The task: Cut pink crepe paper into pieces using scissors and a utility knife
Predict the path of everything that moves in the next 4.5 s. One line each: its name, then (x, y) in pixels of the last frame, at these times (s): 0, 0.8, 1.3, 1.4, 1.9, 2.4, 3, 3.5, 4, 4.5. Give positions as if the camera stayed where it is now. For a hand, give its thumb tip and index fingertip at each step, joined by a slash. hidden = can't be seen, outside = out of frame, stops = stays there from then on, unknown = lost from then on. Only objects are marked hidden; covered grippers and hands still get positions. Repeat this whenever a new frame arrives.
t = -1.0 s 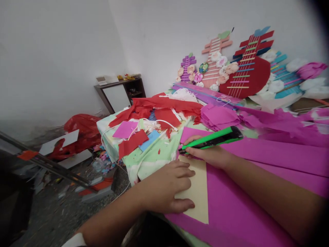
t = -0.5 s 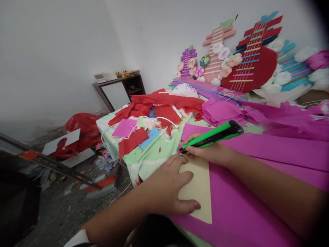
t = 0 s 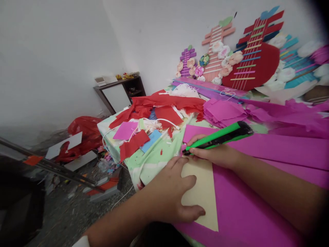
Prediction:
green and black utility knife: (217, 138) (218, 136) (219, 136) (220, 137) (219, 136) (221, 134) (220, 135) (218, 137) (219, 136) (224, 134)
left hand: (202, 217)/(195, 184) (203, 218)/(196, 181) (202, 219)/(198, 179) (202, 219)/(198, 179) (202, 216)/(199, 179) (202, 217)/(199, 179) (201, 217)/(199, 178) (202, 219)/(199, 179) (202, 217)/(197, 179) (202, 219)/(195, 181)
right hand: (190, 150)/(188, 151) (189, 149)/(188, 152) (191, 149)/(189, 151) (191, 150)/(189, 151) (191, 151)/(191, 150) (191, 151)/(191, 150) (192, 151)/(190, 149) (192, 153)/(189, 151) (193, 153)/(190, 151) (194, 149)/(194, 148)

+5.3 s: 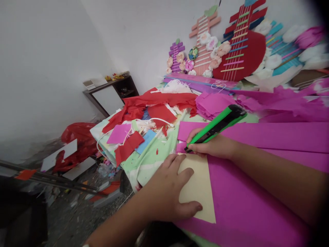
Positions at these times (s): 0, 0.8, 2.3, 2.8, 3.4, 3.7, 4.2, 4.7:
left hand: (199, 213)/(193, 176) (199, 213)/(198, 170) stops
right hand: (188, 147)/(188, 146) (190, 147)/(191, 145) (194, 148)/(192, 146) (193, 147)/(194, 146) (192, 146)/(193, 147) (192, 146)/(192, 147) (193, 143)/(195, 145) (192, 147)/(193, 148)

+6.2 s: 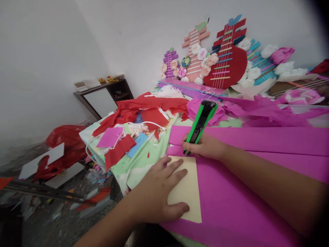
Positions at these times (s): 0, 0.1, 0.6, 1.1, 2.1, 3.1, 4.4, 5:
green and black utility knife: (199, 126) (197, 126) (199, 124) (200, 123) (193, 127) (191, 126) (226, 132) (219, 132)
left hand: (185, 211)/(188, 172) (185, 210)/(188, 172) (185, 211)/(187, 173) (186, 211)/(188, 172) (185, 212)/(189, 172) (184, 212)/(188, 172) (192, 205)/(190, 175) (192, 206)/(191, 176)
right hand: (181, 145)/(184, 149) (180, 147)/(184, 150) (182, 145)/(187, 149) (184, 142)/(188, 147) (184, 145)/(189, 149) (182, 146)/(190, 150) (195, 148)/(208, 151) (193, 150)/(203, 152)

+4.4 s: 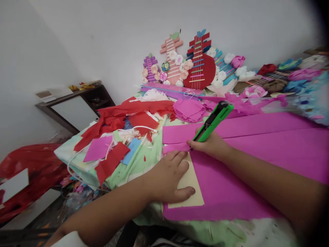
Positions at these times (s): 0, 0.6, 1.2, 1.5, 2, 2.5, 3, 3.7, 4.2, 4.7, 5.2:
green and black utility knife: (210, 124) (205, 126) (204, 127) (207, 125) (203, 128) (207, 126) (204, 128) (205, 128) (202, 130) (201, 132) (216, 121)
left hand: (193, 192)/(187, 167) (194, 193)/(188, 168) (195, 193)/(192, 164) (195, 193)/(192, 164) (194, 192)/(193, 164) (194, 193)/(192, 163) (191, 200)/(185, 162) (184, 188)/(173, 163) (172, 157)/(169, 146) (192, 174)/(181, 158) (193, 179)/(193, 155)
right hand: (187, 142)/(198, 143) (186, 144)/(194, 145) (185, 147)/(192, 144) (187, 145)/(195, 144) (185, 149)/(192, 146) (187, 147)/(195, 145) (185, 151)/(193, 147) (186, 151)/(196, 147) (186, 154)/(194, 149) (185, 155)/(192, 151) (194, 135)/(200, 140)

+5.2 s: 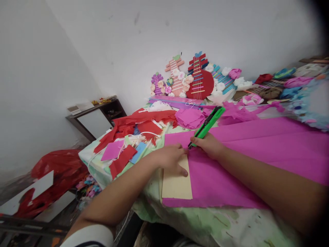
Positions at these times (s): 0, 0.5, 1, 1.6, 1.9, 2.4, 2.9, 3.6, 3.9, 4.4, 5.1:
green and black utility knife: (207, 126) (203, 130) (195, 135) (197, 134) (198, 135) (195, 137) (198, 134) (195, 138) (197, 135) (195, 139) (197, 136)
pale yellow template card: (176, 177) (177, 182) (146, 172) (146, 164) stops
left hand: (188, 176)/(190, 156) (181, 157)/(178, 156) (166, 146)/(164, 146) (192, 173)/(184, 148) (193, 179)/(187, 152) unknown
right hand: (188, 138)/(195, 143) (186, 146)/(195, 147) (182, 154)/(191, 152) (182, 153)/(192, 151) (184, 155)/(191, 153) (183, 157)/(183, 155) (185, 157)/(187, 153) (183, 159)/(184, 156) (184, 157)/(188, 154) (185, 164)/(182, 158) (185, 159)/(184, 154)

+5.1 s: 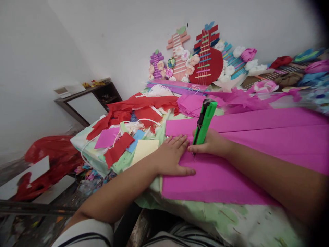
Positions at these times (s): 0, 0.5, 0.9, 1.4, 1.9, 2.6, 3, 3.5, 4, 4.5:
green and black utility knife: (204, 125) (200, 125) (197, 129) (199, 130) (201, 126) (197, 132) (199, 133) (202, 129) (206, 123) (210, 135)
right hand: (189, 150)/(187, 144) (188, 148)/(184, 143) (186, 152)/(182, 145) (188, 155)/(183, 147) (188, 149)/(187, 145) (188, 157)/(184, 152) (188, 158)/(184, 152) (188, 155)/(188, 148) (188, 143)/(197, 147) (193, 153)/(198, 158)

